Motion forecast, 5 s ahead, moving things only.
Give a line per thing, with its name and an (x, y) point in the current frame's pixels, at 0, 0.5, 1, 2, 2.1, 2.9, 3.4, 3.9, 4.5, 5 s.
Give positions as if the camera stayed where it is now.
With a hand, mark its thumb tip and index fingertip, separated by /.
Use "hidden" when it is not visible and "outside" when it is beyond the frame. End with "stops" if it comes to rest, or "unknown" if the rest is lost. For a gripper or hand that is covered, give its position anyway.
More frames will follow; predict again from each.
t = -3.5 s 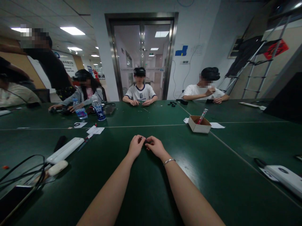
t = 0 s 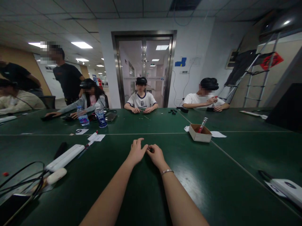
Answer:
left hand: (146, 147)/(144, 141) (149, 148)/(148, 148) (148, 147)/(148, 146) (147, 146)/(147, 145) (147, 146)/(147, 146) (147, 144)/(146, 148) (147, 143)/(147, 150) (146, 143)/(147, 152) (145, 142)/(146, 152) (144, 141)/(145, 152)
right hand: (147, 150)/(146, 150) (149, 151)/(147, 150) (148, 149)/(147, 147) (150, 146)/(150, 144) stops

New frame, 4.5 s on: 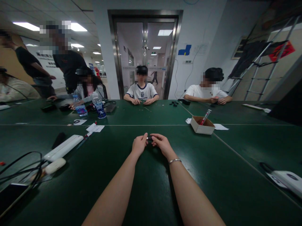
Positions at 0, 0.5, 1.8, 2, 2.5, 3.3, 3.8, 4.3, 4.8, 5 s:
left hand: (147, 133)/(147, 143) (145, 132)/(146, 143) (147, 135)/(148, 141) (147, 134)/(148, 141) (147, 135)/(146, 136) (147, 134)/(147, 143) (147, 135)/(148, 139) (148, 136)/(148, 136) (148, 135)/(147, 140) (148, 135)/(147, 142)

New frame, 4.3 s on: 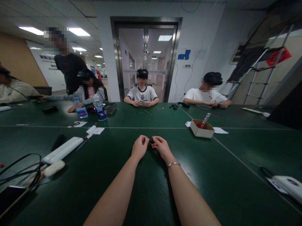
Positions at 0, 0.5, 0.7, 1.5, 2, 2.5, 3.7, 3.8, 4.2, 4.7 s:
left hand: (148, 139)/(147, 139) (148, 138)/(147, 143) (148, 137)/(147, 145) (147, 138)/(148, 137) stops

